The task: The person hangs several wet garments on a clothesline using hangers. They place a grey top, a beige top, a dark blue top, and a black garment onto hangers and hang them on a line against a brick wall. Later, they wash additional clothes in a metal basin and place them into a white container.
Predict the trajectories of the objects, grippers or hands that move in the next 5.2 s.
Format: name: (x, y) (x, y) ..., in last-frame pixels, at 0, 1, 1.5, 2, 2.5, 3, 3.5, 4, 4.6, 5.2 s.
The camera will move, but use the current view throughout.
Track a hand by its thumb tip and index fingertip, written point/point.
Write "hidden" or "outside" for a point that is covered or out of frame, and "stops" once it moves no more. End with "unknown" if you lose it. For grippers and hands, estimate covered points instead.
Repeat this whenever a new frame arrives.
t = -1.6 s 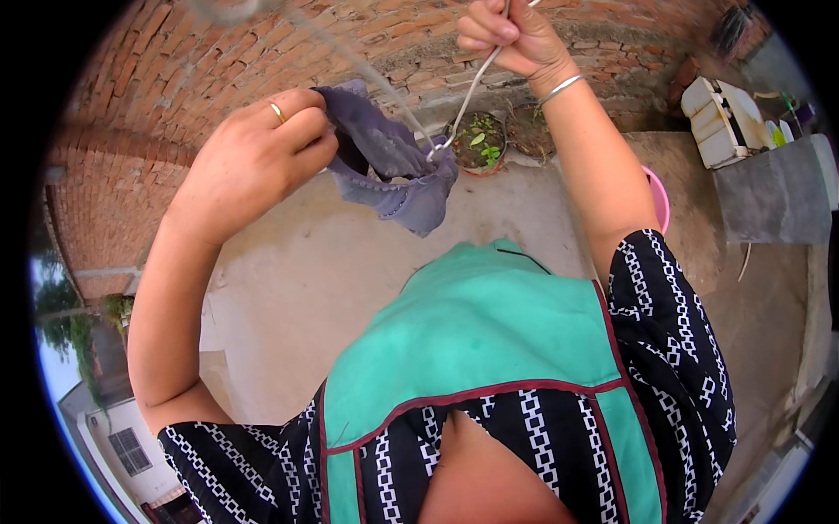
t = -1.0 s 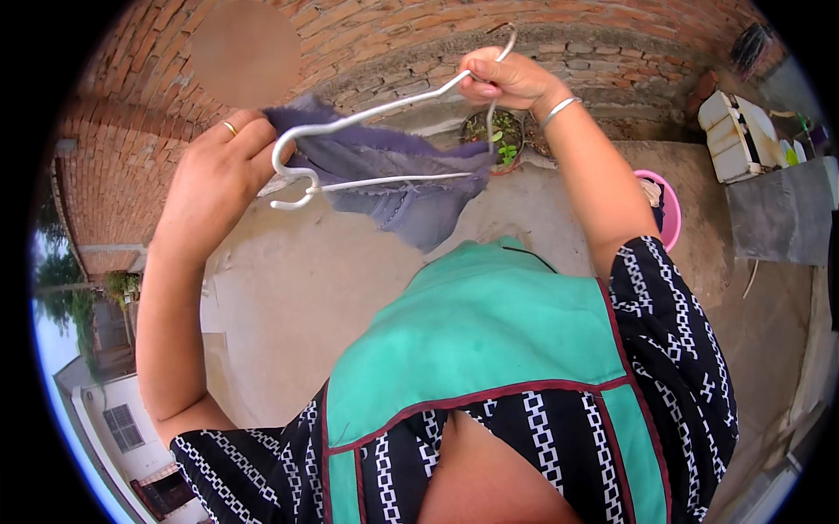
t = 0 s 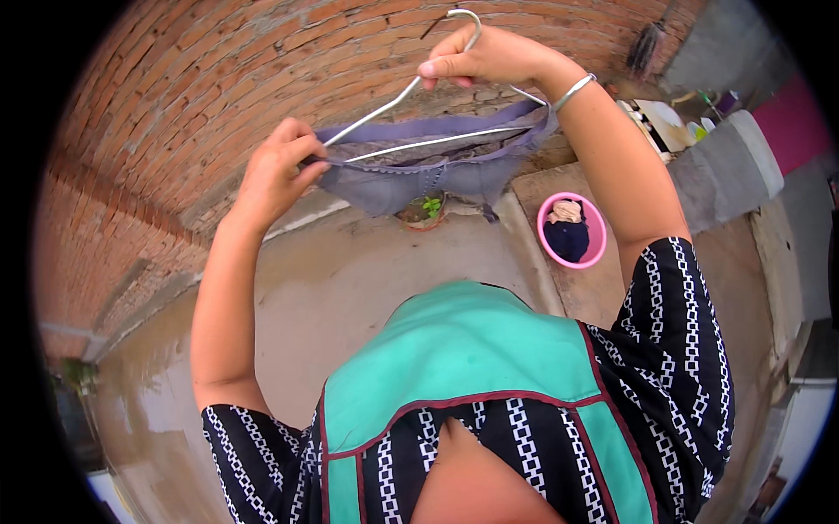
grey-purple lace bra top: (430, 170) (530, 45) hidden hidden outside stops
white wire hanger: (433, 102) outside hidden hidden hidden hidden hidden hidden hidden hidden
beige shorts: (565, 211) (565, 211) (565, 211) (565, 211) (565, 211) (565, 211) (570, 206) (580, 180) (605, 135) (533, 228)
left hand: (319, 166)/(316, 153) outside unknown
right hand: (423, 72)/(433, 87) outside unknown

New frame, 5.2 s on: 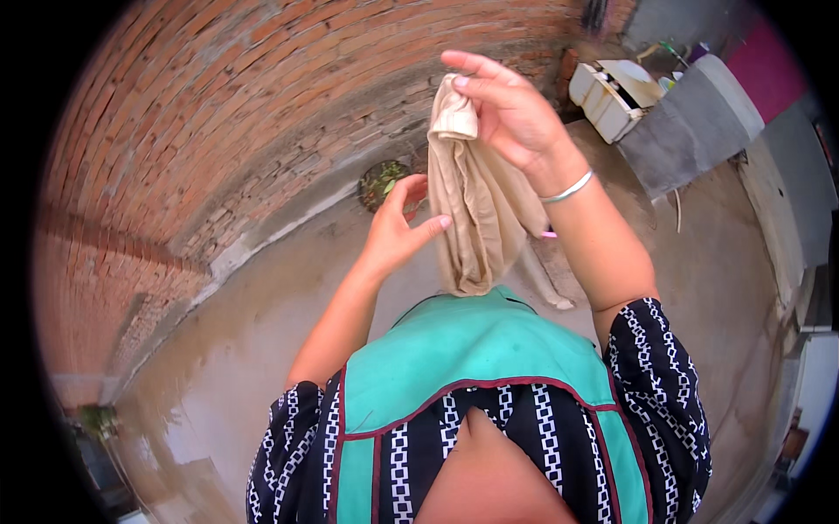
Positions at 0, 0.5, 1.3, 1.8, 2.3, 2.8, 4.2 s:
beige shorts: (472, 196) (341, 163) (290, 198) (279, 208) (269, 173) (196, 231) (221, 258)
left hand: (445, 216)/(424, 177) (325, 223)/(317, 210) (254, 191)/(247, 162) (143, 176)/(152, 160) (165, 239)/(172, 231) (136, 178)/(134, 176) (172, 200)/(167, 197)
right hand: (462, 79)/(446, 59) (324, 77)/(311, 61) (262, 110)/(263, 109) (412, 111)/(412, 112) (339, 50)/(338, 50) (249, 20)/(257, 15) (305, 17)/(314, 7)

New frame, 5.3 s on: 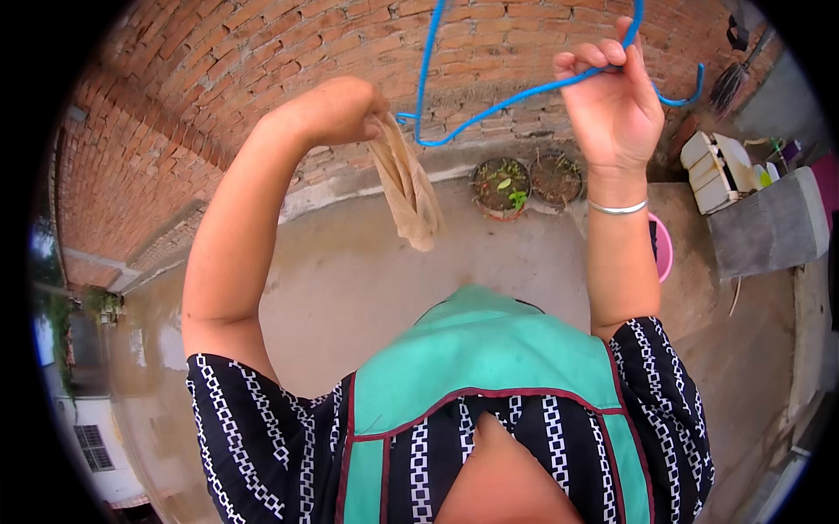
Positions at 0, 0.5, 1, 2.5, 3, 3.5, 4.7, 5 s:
beige shorts: (404, 183) (401, 177) (387, 185) (514, 151) outside (600, 31) stops
blue hanger: (524, 65) (467, 105) (454, 120) (508, 26) hidden hidden hidden hidden
dark blue top: (653, 240) (653, 240) (653, 240) (653, 240) (653, 240) (653, 240) (591, 256) (595, 251)
left hand: (370, 129)/(373, 117) (336, 122)/(327, 118) (267, 159)/(262, 153) (454, 28)/(454, 8) unknown
right hand: (635, 53)/(621, 19) (551, 96)/(532, 67) (537, 133)/(514, 117) (641, 127)/(637, 118) unknown

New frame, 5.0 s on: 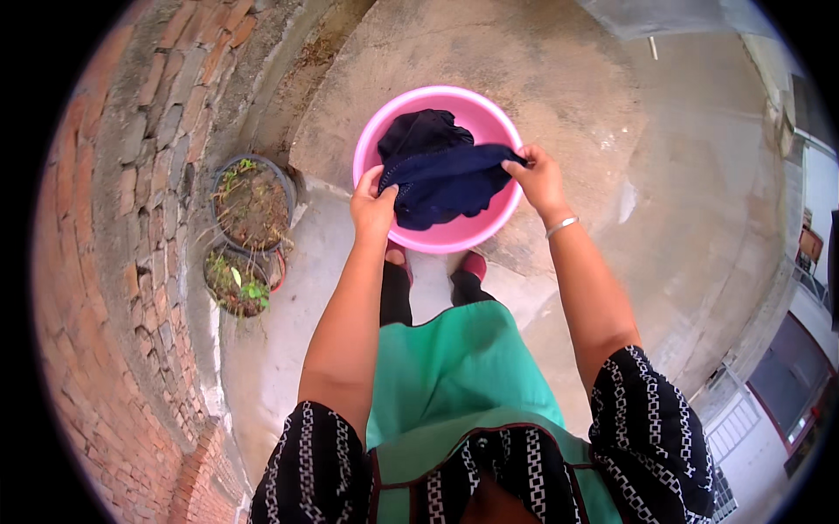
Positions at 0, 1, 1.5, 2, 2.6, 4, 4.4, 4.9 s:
dark blue top: (446, 183) hidden outside hidden outside (709, 419) (621, 504) outside

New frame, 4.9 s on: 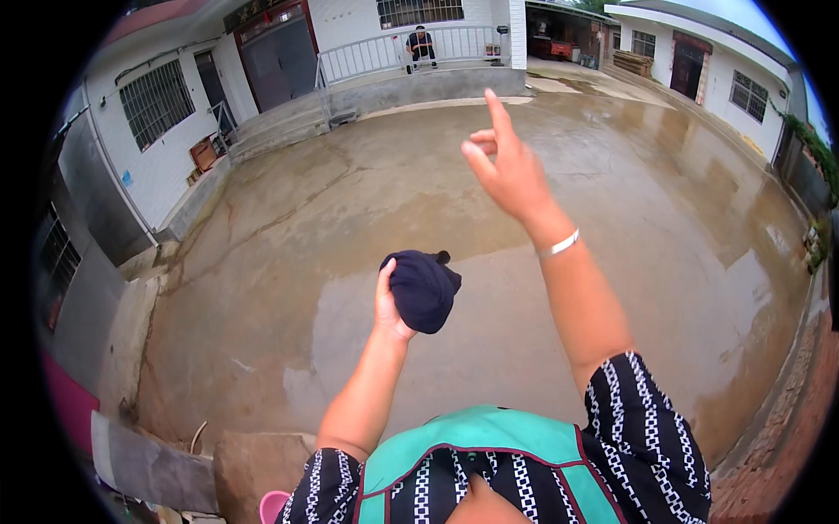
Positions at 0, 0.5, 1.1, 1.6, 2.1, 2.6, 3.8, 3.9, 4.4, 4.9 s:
dark blue top: (422, 290) (335, 322) (384, 319) (368, 346) (354, 349) (330, 336) (438, 366) (428, 374) (359, 380) (270, 327)
left hand: (388, 262)/(419, 260) (307, 299)/(339, 290) (349, 284)/(384, 283) (331, 319)/(360, 315) (319, 322)/(347, 318) (286, 316)/(314, 302) (442, 352)/(427, 340) (418, 363)/(420, 352) (342, 381)/(371, 378) (254, 328)/(274, 312)
right hand: (468, 157)/(488, 105) (302, 269)/(270, 285) (377, 289)/(385, 294) (422, 334)/(413, 349) (410, 344)/(400, 338) (262, 189)/(253, 178) (417, 327)/(415, 297) (403, 337)/(398, 308) (353, 322)/(349, 315) (184, 197)/(173, 162)

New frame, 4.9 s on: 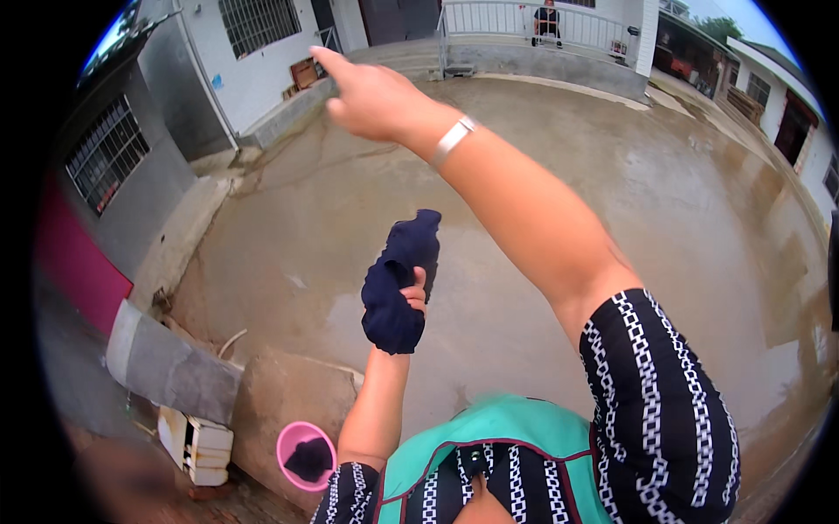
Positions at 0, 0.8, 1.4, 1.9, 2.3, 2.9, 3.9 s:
dark blue top: (399, 282) (449, 273) (459, 337) (438, 379) (458, 425) (481, 475) (503, 523)
left hand: (377, 278)/(408, 267) (432, 263)/(462, 251) (452, 337)/(464, 320) (416, 375)/(413, 364) (447, 442)/(462, 431) (514, 482)/(492, 486) outside
right hand: (341, 106)/(332, 58) (500, 238)/(487, 233) (486, 267)/(480, 266) (429, 341)/(422, 332) (445, 407)/(440, 410) (473, 449)/(465, 459) (443, 519)/outside

